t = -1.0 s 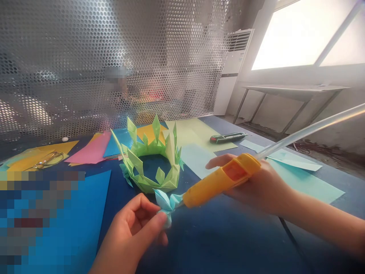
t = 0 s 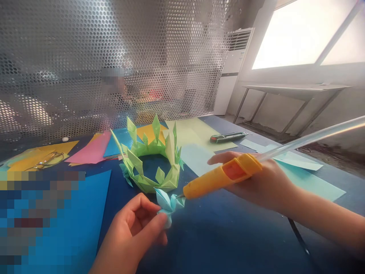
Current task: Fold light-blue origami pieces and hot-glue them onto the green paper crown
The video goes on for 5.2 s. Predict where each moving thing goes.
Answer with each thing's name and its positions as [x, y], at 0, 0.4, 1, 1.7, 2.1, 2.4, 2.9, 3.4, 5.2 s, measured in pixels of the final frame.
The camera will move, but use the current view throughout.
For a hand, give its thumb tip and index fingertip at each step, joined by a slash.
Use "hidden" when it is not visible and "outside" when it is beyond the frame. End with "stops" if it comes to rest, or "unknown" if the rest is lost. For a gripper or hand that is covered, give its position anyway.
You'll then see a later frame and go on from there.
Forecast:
light-blue origami piece: [169, 205] [172, 206] [177, 212] [176, 213] [176, 213] [175, 213] [178, 215] [180, 215] [186, 215]
yellow hot glue gun: [227, 174] [257, 172] [254, 189] [247, 195] [247, 193] [247, 191] [243, 185] [240, 181] [232, 148]
left hand: [178, 206]/[158, 218] [178, 210]/[159, 218] [181, 214]/[168, 217] [179, 215]/[168, 217] [179, 213]/[168, 217] [179, 214]/[168, 217] [182, 214]/[169, 217] [182, 214]/[169, 218] [183, 217]/[170, 208]
right hand: [221, 170]/[211, 169] [219, 171]/[218, 161] [224, 178]/[215, 170] [223, 177]/[210, 172] [224, 177]/[210, 171] [224, 176]/[210, 169] [222, 174]/[210, 166] [226, 172]/[210, 164] [231, 145]/[234, 142]

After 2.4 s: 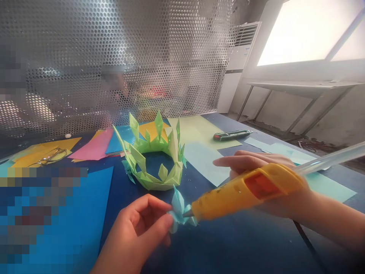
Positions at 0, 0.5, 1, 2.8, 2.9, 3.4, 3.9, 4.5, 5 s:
light-blue origami piece: [180, 211] [183, 213] [184, 213] [191, 213] [193, 214] [210, 235] [230, 184] [227, 197] [226, 189]
yellow hot glue gun: [254, 190] [249, 183] [246, 179] [236, 147] [237, 151] [242, 154] stops
green paper crown: [153, 155] [153, 155] [153, 155] [153, 155] [153, 155] [153, 155] [153, 155] [153, 161] [154, 163]
left hand: [184, 212]/[172, 215] [187, 212]/[173, 214] [187, 212]/[173, 215] [188, 215]/[174, 205] [188, 216]/[175, 206] unknown
right hand: [230, 174]/[216, 167] [228, 172]/[216, 164] [233, 170]/[216, 161] [236, 143]/[239, 140] [231, 147]/[237, 145] [205, 217]/[207, 218] [231, 183]/[245, 188] [225, 187]/[238, 194] [226, 180]/[240, 187]

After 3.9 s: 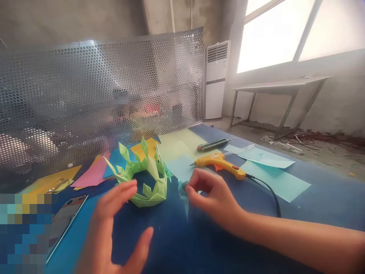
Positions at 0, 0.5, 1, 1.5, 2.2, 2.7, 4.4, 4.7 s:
light-blue origami piece: [183, 193] [180, 203] [183, 196] [193, 171] [179, 182] [175, 184] [176, 188] [175, 189]
green paper crown: [143, 175] [142, 179] [144, 181] [148, 174] [150, 182] [152, 183] hidden [153, 185]
left hand: [141, 207]/[136, 176] [165, 182]/[160, 182] [176, 187]/[172, 185] [179, 164]/[175, 162] [168, 186]/[174, 184] [165, 189]/[174, 192] unknown
right hand: [183, 192]/[194, 193] [178, 195]/[189, 199] [182, 189]/[192, 193] [201, 174]/[206, 181] [189, 192]/[178, 196] [185, 192]/[181, 199] [180, 199]/[174, 205] [180, 200]/[174, 206]

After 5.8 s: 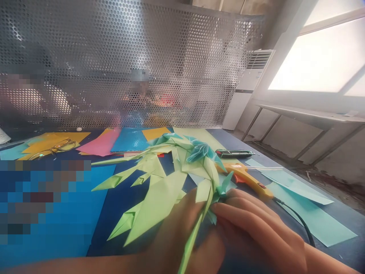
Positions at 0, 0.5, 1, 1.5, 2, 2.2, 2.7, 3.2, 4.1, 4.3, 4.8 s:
light-blue origami piece: [221, 192] [224, 194] [219, 185] [228, 183] [239, 192] [245, 203] [233, 183] [225, 161] [215, 173] [213, 171] [226, 167]
green paper crown: [171, 180] [175, 181] [176, 171] [186, 166] [196, 165] [199, 164] [202, 153] [200, 154] [208, 151] [208, 151] [215, 153]
left hand: [217, 220]/[225, 210] [224, 222]/[221, 198] [210, 182]/[222, 172] [223, 177]/[237, 175] [226, 198]/[227, 186] [220, 205]/[237, 200] [222, 182]/[214, 159] [291, 244]/[242, 258] [212, 169]/[201, 152] [205, 167]/[201, 160] [228, 176]/[207, 152]
right hand: [222, 212]/[207, 210] [228, 222]/[212, 215] [224, 181]/[241, 181] [233, 186]/[202, 185] [244, 207]/[222, 193] [247, 224]/[234, 203] [240, 190]/[225, 187] [226, 168]/[222, 178] [212, 219]/[191, 198] [214, 217]/[192, 197] [250, 263]/[243, 259]

